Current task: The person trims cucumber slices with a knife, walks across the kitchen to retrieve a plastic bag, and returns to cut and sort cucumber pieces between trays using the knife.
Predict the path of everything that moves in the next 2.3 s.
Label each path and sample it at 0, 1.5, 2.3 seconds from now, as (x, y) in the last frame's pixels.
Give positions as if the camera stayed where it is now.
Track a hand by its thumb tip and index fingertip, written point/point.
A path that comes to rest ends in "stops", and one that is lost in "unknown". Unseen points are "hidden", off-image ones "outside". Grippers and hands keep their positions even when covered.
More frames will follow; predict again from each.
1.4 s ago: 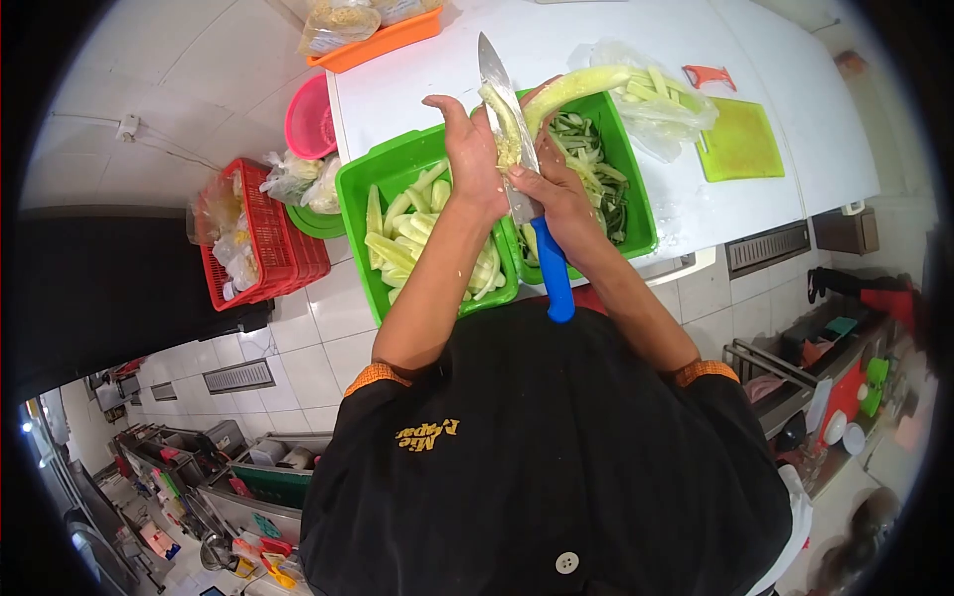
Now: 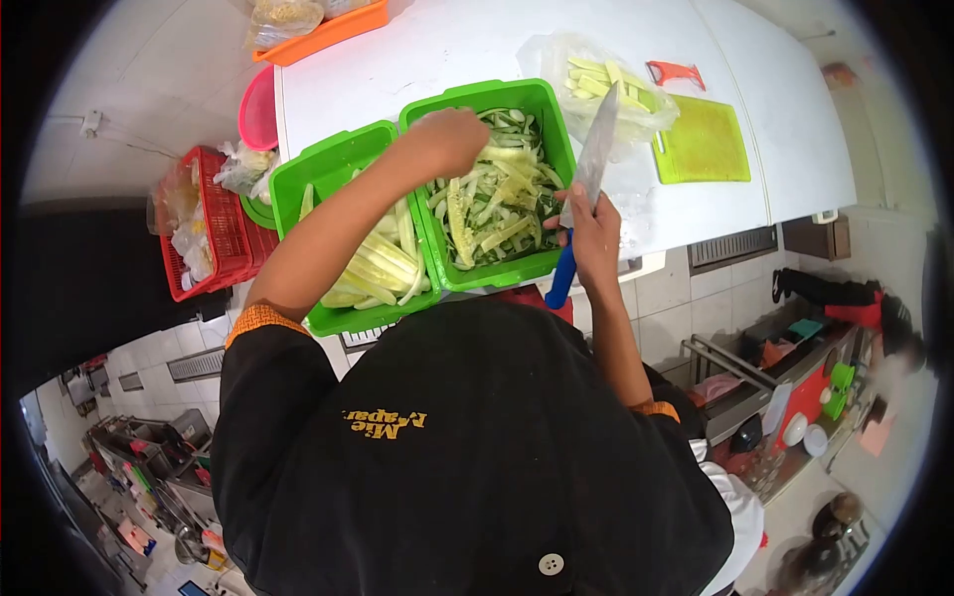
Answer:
blue-handled knife: (584, 194) (508, 149) (621, 78)
long peeled cucumber slice: hidden (469, 161) (591, 87)
left hand: (458, 162)/(460, 150) (470, 199)/(479, 216) (369, 263)/(367, 234)
right hand: (571, 187)/(564, 198) (468, 160)/(490, 151) (608, 94)/(610, 77)

